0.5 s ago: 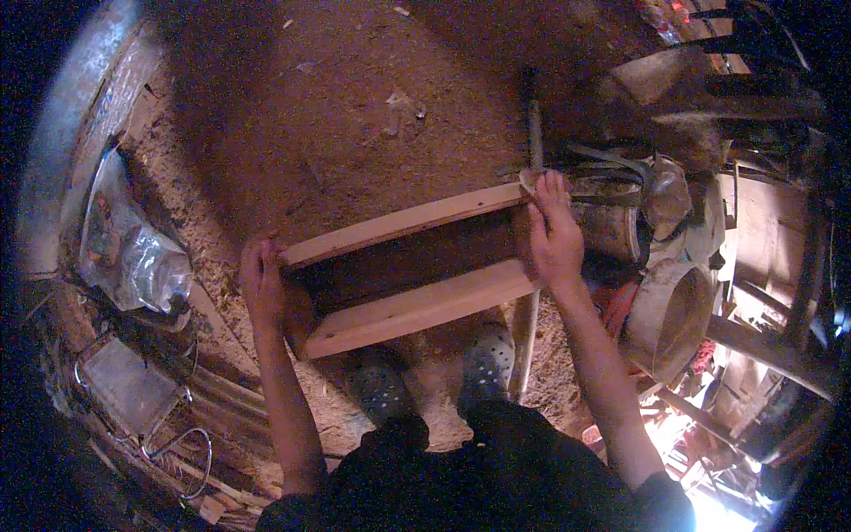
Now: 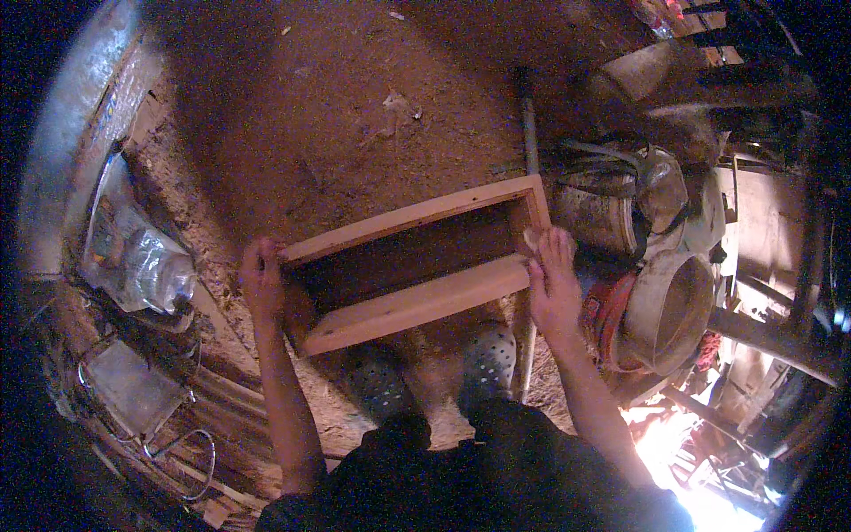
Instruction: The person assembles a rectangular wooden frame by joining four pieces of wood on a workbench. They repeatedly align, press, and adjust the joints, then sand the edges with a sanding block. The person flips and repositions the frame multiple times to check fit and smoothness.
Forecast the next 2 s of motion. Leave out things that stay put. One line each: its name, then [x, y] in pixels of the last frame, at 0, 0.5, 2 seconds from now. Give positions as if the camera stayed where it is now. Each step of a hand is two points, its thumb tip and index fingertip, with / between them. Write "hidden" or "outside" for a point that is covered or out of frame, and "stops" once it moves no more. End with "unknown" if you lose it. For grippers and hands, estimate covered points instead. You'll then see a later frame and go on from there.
small folded piece of sandpaper: [533, 239] [533, 212] [311, 235]
left hand: [268, 241]/[278, 246] [269, 242]/[280, 244] [277, 283]/[260, 263]
right hand: [536, 261]/[544, 231] [538, 239]/[541, 208] [325, 269]/[312, 229]

